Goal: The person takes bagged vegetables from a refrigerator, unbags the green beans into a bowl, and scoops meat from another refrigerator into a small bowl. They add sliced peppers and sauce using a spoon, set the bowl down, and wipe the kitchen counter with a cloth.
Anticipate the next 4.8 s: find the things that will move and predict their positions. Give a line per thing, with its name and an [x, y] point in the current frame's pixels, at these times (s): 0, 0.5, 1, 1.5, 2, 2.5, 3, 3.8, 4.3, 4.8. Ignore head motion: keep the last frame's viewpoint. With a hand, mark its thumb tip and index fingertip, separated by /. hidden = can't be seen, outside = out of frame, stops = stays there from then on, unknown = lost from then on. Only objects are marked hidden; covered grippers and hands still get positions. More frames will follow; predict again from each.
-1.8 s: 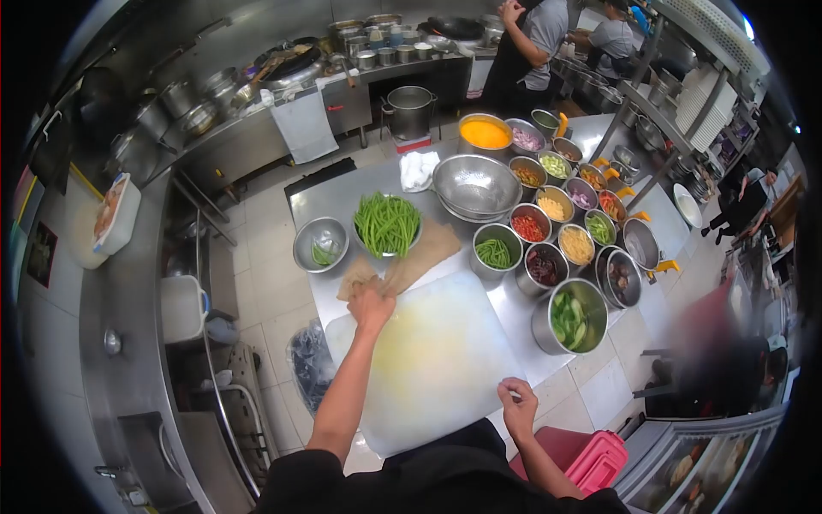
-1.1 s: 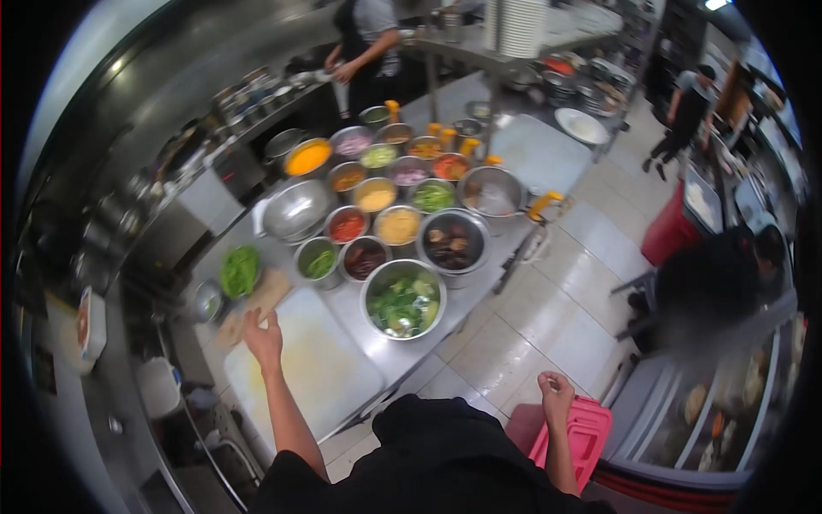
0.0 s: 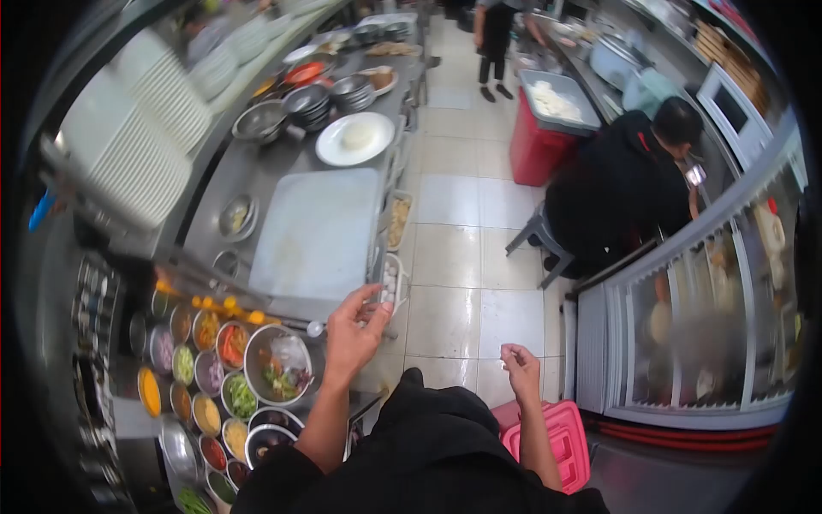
small steel bowl: [306, 99] [306, 99] [306, 99] [306, 99] [306, 99] [307, 98] [386, 108] [549, 157] [558, 167] [601, 225]
glass refrigerator door: [694, 321] [694, 321] [694, 321] [694, 321] [694, 321] [694, 321] [694, 321] [718, 350] [726, 328] [681, 467]
left hand: [390, 307]/[381, 287] [551, 298]/[540, 275] [498, 300]/[486, 291] [424, 185]/[415, 185] [368, 100]/[367, 108] [337, 98]/[329, 104] [363, 67]/[360, 70] [529, 145]/[529, 146] [537, 157]/[542, 158] [584, 212]/[592, 216]
right hand: [503, 349]/[504, 346] [574, 366]/[575, 365] [554, 306]/[555, 304] [509, 253]/[510, 256] [508, 190]/[509, 193] [503, 175]/[504, 179] [617, 199]/[626, 194] [749, 186]/[751, 186] [727, 170]/[731, 173] [731, 315]/[779, 291]

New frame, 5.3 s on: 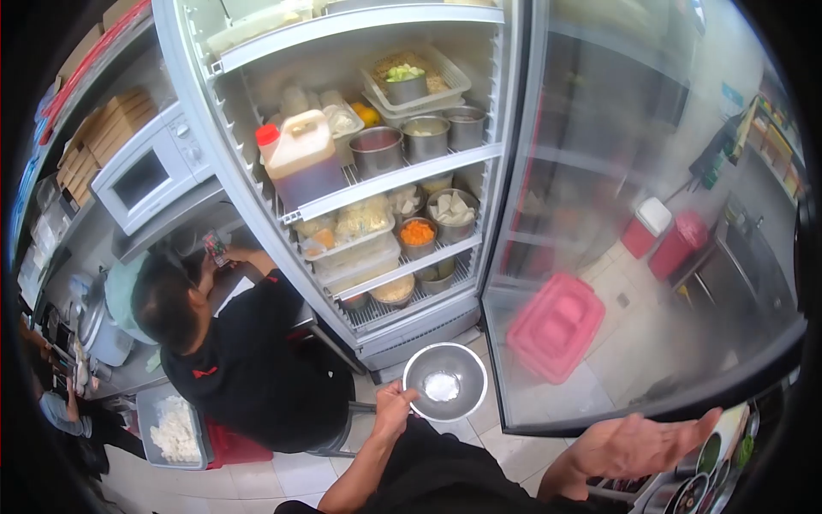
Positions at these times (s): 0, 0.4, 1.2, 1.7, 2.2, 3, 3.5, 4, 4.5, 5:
small steel bowl: [444, 382] [427, 319] [404, 253] [400, 232] [387, 214] [389, 203] [387, 210] [388, 215] stops
glass refrigerator door: [636, 218] [599, 195] stops
handful of raw pink meat: hidden [366, 129] [366, 143] [372, 140] [366, 142] [372, 116] [378, 203] [388, 229] stops
left hand: [415, 390]/[415, 388] [404, 334]/[402, 332] [385, 269]/[381, 270] [382, 249]/[378, 250] [370, 234]/[370, 232] [371, 223]/[372, 223] [369, 232]/[374, 225] [369, 236]/[375, 229] [366, 237]/[368, 235] [366, 238]/[369, 235]
right hand: [660, 413]/[707, 406] [495, 197]/[503, 173] [365, 158]/[365, 154] [363, 158]/[366, 154] [361, 159]/[374, 156] [360, 104]/[373, 108] [394, 201]/[391, 201] [375, 149]/[369, 150] [374, 156]/[368, 156] [371, 157]/[365, 159]

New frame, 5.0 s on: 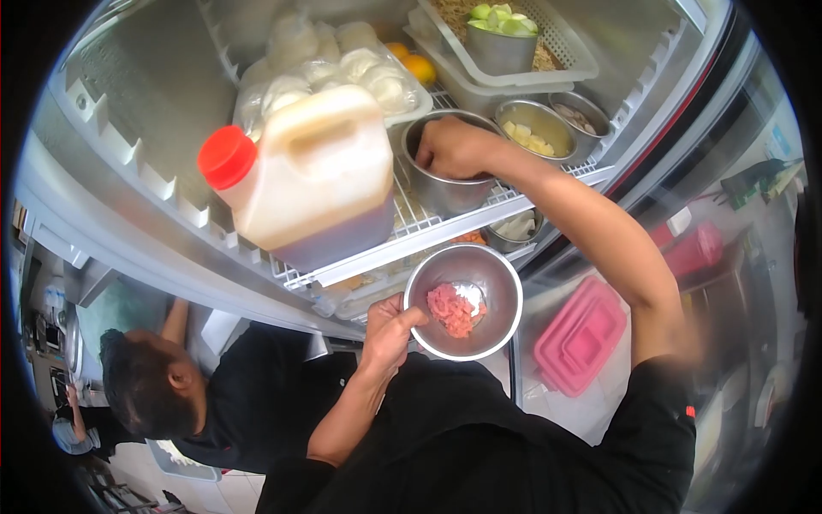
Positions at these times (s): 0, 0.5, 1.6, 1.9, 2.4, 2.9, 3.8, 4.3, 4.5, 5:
small steel bowl: [462, 302] [460, 297] [440, 475] [376, 512] outside outside hidden hidden hidden hidden
glass refrigerator door: [700, 289] [700, 289] [700, 289] [624, 394] outside outside hidden hidden hidden hidden
handful of raw pink meat: [453, 310] [451, 303] [433, 480] outside outside outside hidden hidden hidden hidden
handful of raw pink meat: [449, 154] [462, 154] [428, 472] [367, 511] outside outside hidden hidden hidden hidden
left hand: [423, 313]/[427, 308] [420, 309]/[427, 295] [407, 489]/[407, 478] outside outside outside unknown
right hand: [434, 168]/[420, 165] [470, 163]/[456, 160] [518, 439]/[515, 434] [551, 460]/[569, 452] outside/[488, 494] outside unknown

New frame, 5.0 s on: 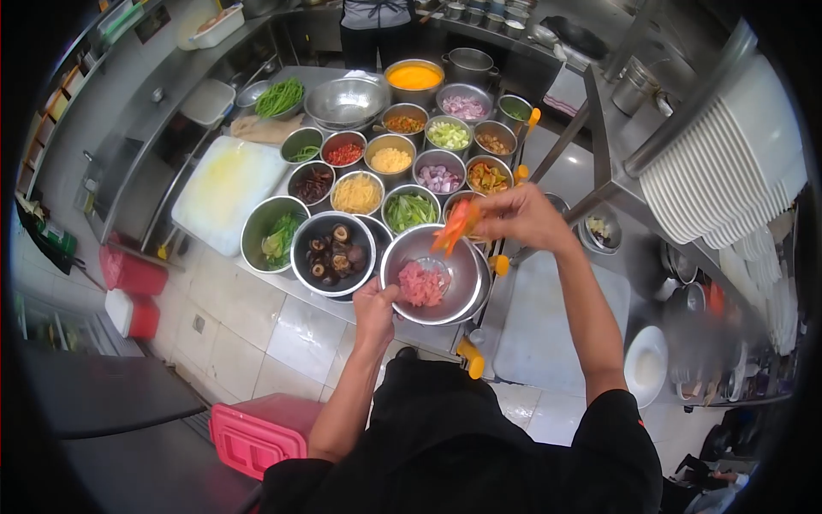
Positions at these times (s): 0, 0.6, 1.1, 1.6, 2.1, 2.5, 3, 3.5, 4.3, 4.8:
small steel bowl: [432, 274] [442, 277] [433, 298] [537, 354] [646, 428] [686, 432] [699, 452] [711, 441] [712, 442] [704, 464]
handful of raw pink meat: [421, 287] [428, 287] [419, 305] [523, 360] [642, 428] [684, 430] [698, 447] [710, 435] [711, 436] [706, 460]
handful of raw pink meat: [417, 279] [426, 280] [418, 297] [525, 353] [645, 424] [686, 428] [700, 446] [711, 434] [712, 435] [706, 460]
bunch of sliced bell peppers: [457, 226] [464, 264] [455, 291] [566, 360] [662, 437] [697, 436] [704, 456] [714, 443] [713, 443] [707, 469]
white bowl of noodles: hidden hidden hidden hidden [723, 313] [723, 313] [723, 313] [723, 313] [726, 312] [740, 359]
left hand: [396, 289]/[400, 282] [408, 293]/[412, 284] [399, 316]/[404, 297] [509, 367]/[514, 357] [640, 423]/[645, 414] [681, 426]/[682, 423] [706, 436]/[702, 438] [741, 344]/[736, 341] [729, 311]/[727, 307] [738, 368]/[737, 359]
right hand: [479, 224]/[470, 209] [495, 234]/[489, 225] [487, 203]/[479, 196] [587, 328]/[584, 321] [684, 433]/[685, 428] [693, 441]/[690, 434] [694, 465]/[692, 461] [710, 452]/[709, 448] [711, 450]/[710, 449] [702, 475]/[700, 472]

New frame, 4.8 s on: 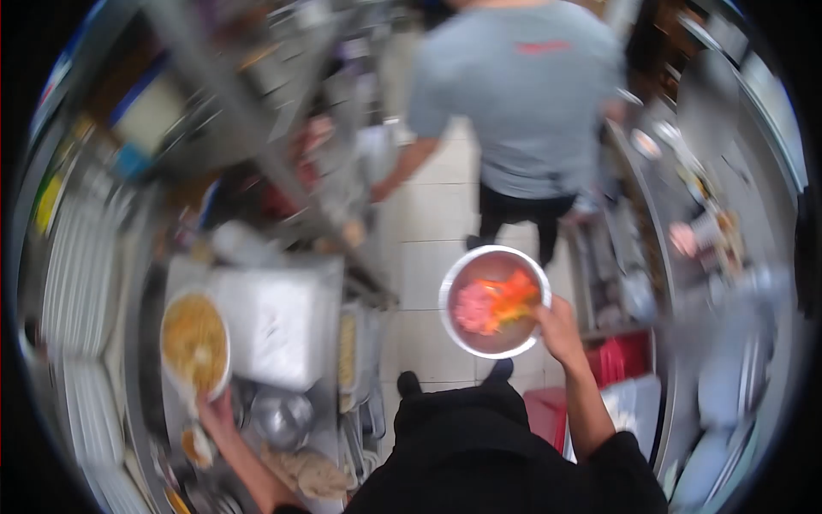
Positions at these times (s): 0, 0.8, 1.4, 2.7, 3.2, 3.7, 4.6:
small steel bowl: [495, 302] [682, 382] [666, 395] [308, 114] [289, 114] stops
handful of raw pink meat: [475, 310] [674, 373] [658, 385] [303, 131] [288, 124] stops
handful of raw pink meat: [475, 303] [676, 369] [661, 381] [299, 129] [283, 125] stops
bunch of sliced bell peppers: [514, 297] [684, 390] [668, 400] [317, 104] [292, 102] stops
white bowl of noodles: [195, 343] [632, 271] [678, 236] hidden hidden hidden hidden
metal spoon: hidden hidden hidden [235, 122] [208, 135] [214, 129] [245, 97]
left hand: [203, 383]/[201, 368] [608, 285]/[608, 277] [667, 246]/[664, 247] [238, 104]/[235, 104] [198, 125]/[192, 136] [198, 126]/[203, 136] [231, 103]/[231, 103]
right hand: [537, 306]/[526, 297] [684, 406]/[683, 395] [666, 415]/[668, 404] [327, 80]/[331, 91] [299, 82]/[298, 92] stops

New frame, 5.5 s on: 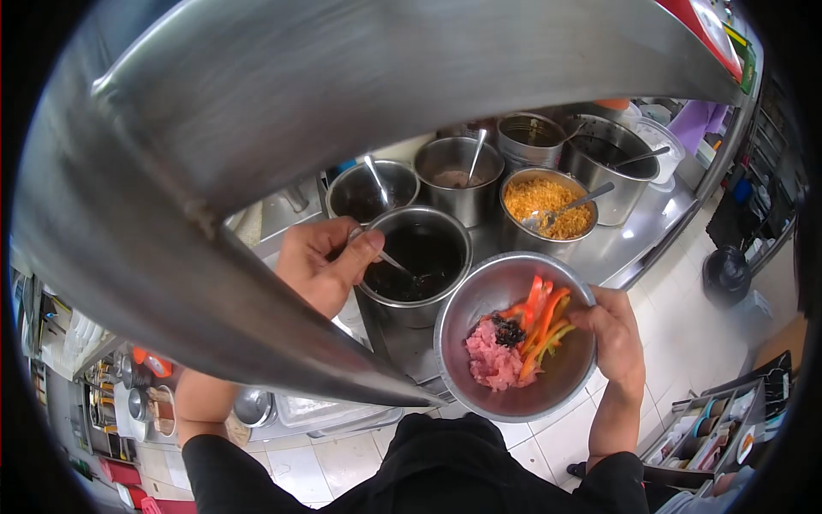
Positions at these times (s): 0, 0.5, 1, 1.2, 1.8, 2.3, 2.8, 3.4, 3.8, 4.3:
small steel bowl: [518, 337] [516, 337] [518, 337] [520, 341] [517, 334] [514, 327] [522, 330] [379, 500] [225, 459] [203, 406]
handful of raw pink meat: [493, 357] [493, 359] [495, 362] [496, 363] [494, 356] [494, 346] [499, 346] [364, 511] [226, 471] [202, 414]
handful of raw pink meat: [488, 348] [488, 350] [490, 352] [491, 355] [489, 347] [488, 336] [493, 338] [359, 505] [223, 469] [199, 413]
bunch of sliced bell peppers: [543, 325] [543, 324] [545, 324] [547, 316] [544, 312] [544, 307] [550, 310] [388, 487] [231, 455] [211, 407]
metal spoon: [392, 261] [386, 260] [440, 257] [518, 333] [506, 329] [476, 278] [390, 244] hidden hidden hidden
left hand: [376, 233]/[370, 257] [344, 215]/[345, 241] [390, 204]/[389, 231] [493, 313]/[493, 296] [467, 332]/[477, 308] [429, 263]/[429, 260] [343, 208]/[348, 231] [195, 442]/[238, 450] [209, 498]/[225, 500] [142, 431]/[144, 432]
right hand: [582, 312]/[566, 309] [583, 312]/[567, 311] [589, 310]/[573, 307] [586, 313]/[568, 305] [582, 310]/[567, 302] [578, 304]/[563, 300] [584, 316]/[569, 301] [411, 494]/[398, 473] [235, 454]/[238, 453] [208, 407]/[216, 412]

